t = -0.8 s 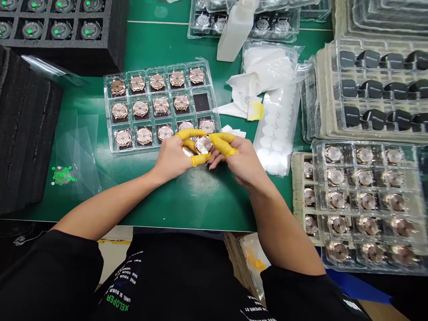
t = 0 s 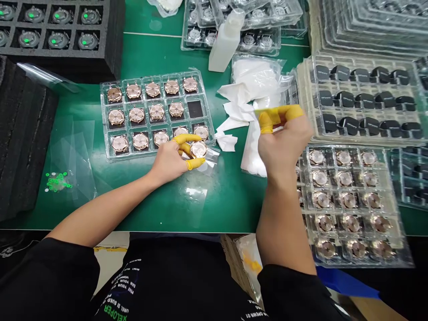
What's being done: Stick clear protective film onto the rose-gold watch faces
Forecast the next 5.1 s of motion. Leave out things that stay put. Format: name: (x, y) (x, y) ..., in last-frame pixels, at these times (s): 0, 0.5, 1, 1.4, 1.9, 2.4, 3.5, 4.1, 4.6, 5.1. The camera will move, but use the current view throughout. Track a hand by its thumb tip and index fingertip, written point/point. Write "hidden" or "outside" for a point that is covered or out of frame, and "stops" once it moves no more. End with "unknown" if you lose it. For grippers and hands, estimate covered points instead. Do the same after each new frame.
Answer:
rose-gold watch case: (198, 150) (196, 147) (199, 149) (199, 148) (199, 148) (199, 148) (195, 107) stops
rose-gold watch case: (176, 110) (176, 110) (176, 110) (176, 110) (176, 110) (176, 110) (176, 110) (190, 102) (199, 149) (197, 148)
small yellow pad: (269, 115) (205, 150) (206, 157) (207, 150) (209, 144) (206, 144) hidden (239, 130) stops
right hand: (257, 121)/(261, 118) (220, 156)/(202, 148) (220, 161)/(204, 158) (219, 154)/(204, 150) (220, 146)/(206, 143) (211, 142)/(202, 142) (187, 105)/(189, 101) (181, 108)/(183, 102) (198, 143)/(204, 137) (223, 136)/(225, 130)

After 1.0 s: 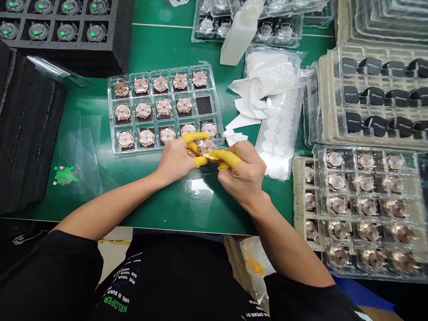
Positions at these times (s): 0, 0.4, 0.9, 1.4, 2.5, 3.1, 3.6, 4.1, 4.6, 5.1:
rose-gold watch case: (206, 147) (206, 146) (206, 146) (206, 147) (203, 103) stops
rose-gold watch case: (184, 106) (184, 106) (184, 106) (184, 106) (184, 106) (198, 98) (206, 147) (204, 146) stops
small yellow pad: (213, 156) (215, 148) (217, 142) (213, 142) hidden (250, 128) stops
small white wiping cloth: (235, 138) (235, 138) (235, 138) (235, 138) (235, 138) hidden hidden (237, 137) (219, 148) (212, 149)
right hand: (228, 161)/(211, 157) (227, 153)/(212, 149) (228, 145)/(214, 141) (219, 140)/(210, 140) (195, 100)/(197, 97) (188, 104)/(191, 97) (205, 141)/(211, 135) (231, 134)/(234, 127) (220, 140)/(218, 138) (210, 145)/(203, 147)

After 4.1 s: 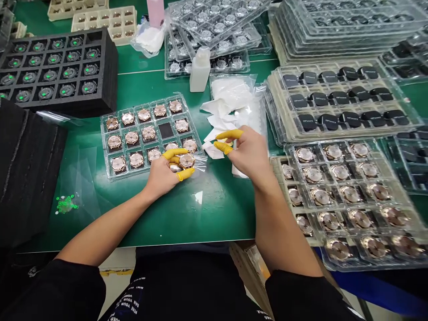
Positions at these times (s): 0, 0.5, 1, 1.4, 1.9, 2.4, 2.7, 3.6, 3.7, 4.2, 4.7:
small white wiping cloth: (213, 150) (195, 161) (191, 163) (186, 162) (213, 48) (207, 57) (212, 45) (190, 159) (188, 163) (209, 153) (209, 153)
right hand: (209, 148)/(211, 142) (196, 155)/(196, 153) (191, 160)/(185, 162) (187, 160)/(187, 161) (205, 44)/(214, 40) (202, 54)/(214, 52) (205, 41)/(205, 37) (190, 160)/(189, 160) (189, 161)/(188, 162) (203, 149)/(203, 142) (203, 159)/(200, 149)

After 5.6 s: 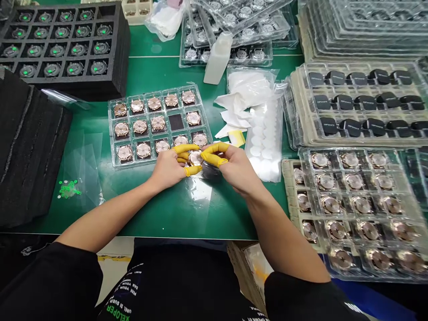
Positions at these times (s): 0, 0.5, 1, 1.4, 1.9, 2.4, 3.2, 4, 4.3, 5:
rose-gold watch case: (196, 158) (196, 159) (196, 158) (196, 158) (196, 157) (196, 159) (179, 118) (176, 120) stops
rose-gold watch case: (158, 124) (158, 124) (158, 124) (158, 124) (158, 124) (158, 124) (158, 124) (175, 107) (196, 159) (197, 159)
left hand: (201, 171)/(200, 149) (201, 172)/(200, 151) (201, 171)/(200, 150) (202, 171)/(200, 149) (201, 171)/(200, 149) (202, 172)/(200, 151) (203, 171)/(203, 153) (203, 169)/(201, 160) (206, 172)/(201, 150) (202, 172)/(199, 151)
right hand: (200, 158)/(202, 156) (199, 159)/(200, 157) (199, 159)/(200, 158) (216, 139)/(219, 140) (195, 157)/(200, 150) (194, 156)/(197, 161) (180, 116)/(179, 113) (170, 120)/(172, 110) (194, 156)/(204, 142) (221, 152)/(218, 146)

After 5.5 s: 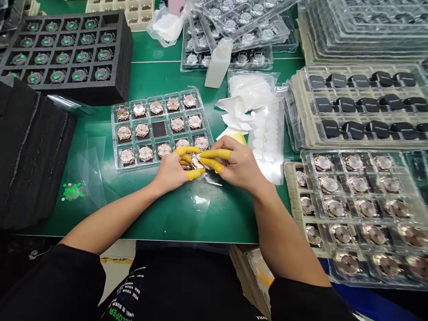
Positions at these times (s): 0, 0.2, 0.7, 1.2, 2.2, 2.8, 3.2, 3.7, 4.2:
rose-gold watch case: (197, 161) (197, 163) (200, 162) (199, 164) (205, 171) (204, 168) (198, 161) stops
left hand: (202, 174)/(201, 153) (202, 175)/(201, 154) (204, 178)/(202, 156) (206, 178)/(203, 156) (206, 180)/(210, 165) (208, 180)/(205, 158) (203, 175)/(202, 152) stops
right hand: (206, 161)/(200, 159) (205, 164)/(198, 163) (204, 163)/(200, 161) (202, 164)/(199, 163) (216, 160)/(213, 161) (217, 148)/(218, 152) (203, 158)/(205, 161) stops

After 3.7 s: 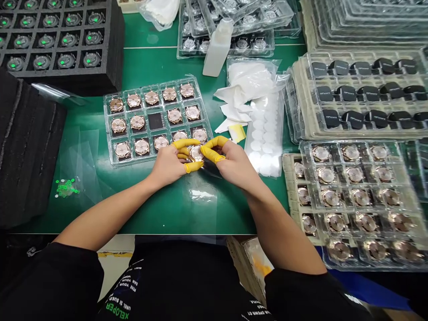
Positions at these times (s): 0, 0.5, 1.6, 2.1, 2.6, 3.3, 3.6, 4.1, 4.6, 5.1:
rose-gold watch case: (196, 153) (196, 153) (197, 152) (198, 153) (194, 152) (195, 152) (196, 151) (200, 120) (152, 120) (155, 122)
rose-gold watch case: (137, 123) (137, 123) (137, 123) (137, 123) (137, 123) (137, 123) (137, 123) (137, 123) (137, 123) (147, 109)
small yellow pad: (237, 133) (237, 133) (239, 131) (237, 141) (207, 153) (201, 159) (239, 137) (241, 134) (242, 130) (242, 130)
left hand: (202, 167)/(200, 144) (202, 167)/(200, 145) (202, 166)/(199, 145) (203, 165)/(200, 145) (200, 167)/(198, 146) (200, 168)/(198, 145) (201, 163)/(197, 142) (206, 165)/(200, 142) (201, 164)/(198, 160) (198, 162)/(197, 161)
right hand: (200, 152)/(202, 152) (201, 152)/(203, 151) (235, 131)/(245, 129) (226, 138)/(236, 140) (203, 150)/(213, 154) (211, 159)/(196, 163) (230, 135)/(235, 116) (197, 122)/(200, 112) (146, 121)/(151, 120) (141, 119)/(144, 109)

